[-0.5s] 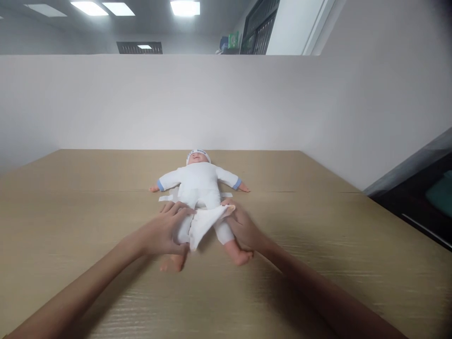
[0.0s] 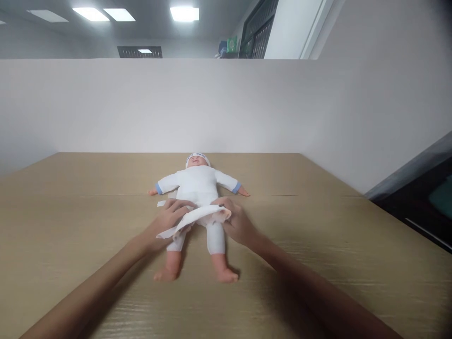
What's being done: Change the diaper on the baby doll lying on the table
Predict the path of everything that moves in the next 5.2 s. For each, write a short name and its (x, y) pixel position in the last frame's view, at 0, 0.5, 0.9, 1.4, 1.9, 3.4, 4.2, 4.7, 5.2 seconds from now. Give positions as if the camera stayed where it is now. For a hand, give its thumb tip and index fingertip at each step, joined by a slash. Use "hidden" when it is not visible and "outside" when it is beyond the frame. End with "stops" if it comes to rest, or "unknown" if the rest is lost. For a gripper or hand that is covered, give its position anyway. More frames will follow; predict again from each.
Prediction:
white diaper with orange print: (199, 215) (198, 199) (198, 201) (198, 200) (198, 198) (200, 203) (201, 209) (200, 209) (197, 208)
left hand: (189, 223)/(191, 220) (188, 190)/(180, 201) (183, 186)/(177, 200) (184, 186)/(185, 194) (183, 178)/(186, 186) (205, 182)/(209, 183) (219, 197)/(216, 189) (218, 197)/(216, 189) (218, 194)/(215, 183)
right hand: (216, 213)/(214, 210) (212, 183)/(216, 198) (213, 182)/(220, 195) (209, 186)/(208, 190) (208, 177)/(205, 180) (214, 182)/(221, 180) (223, 202)/(223, 202) (221, 193)/(227, 200) (221, 181)/(221, 189)

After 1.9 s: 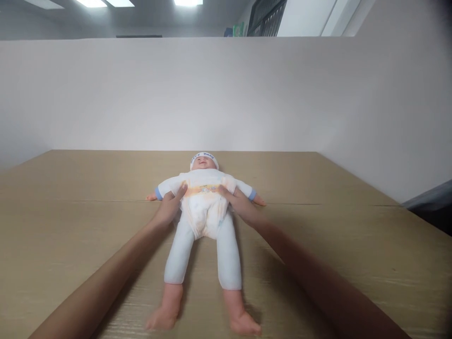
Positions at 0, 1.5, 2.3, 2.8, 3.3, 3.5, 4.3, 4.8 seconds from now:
white diaper with orange print: (205, 208) (208, 215) (208, 221) (206, 222) (203, 221) (203, 221) (203, 217) (203, 213)
left hand: (187, 185)/(191, 192) (214, 191)/(219, 192) (230, 206)/(225, 196) (229, 207)/(226, 196) (229, 203)/(225, 190) (228, 204)/(225, 188) (227, 198)/(225, 190) (218, 191)/(226, 184)
right hand: (217, 184)/(213, 186) (225, 189)/(232, 185) (233, 212)/(234, 211) (233, 202)/(239, 210) (233, 188)/(232, 197) (231, 189)/(229, 197) (224, 183)/(224, 194) (219, 194)/(221, 193)

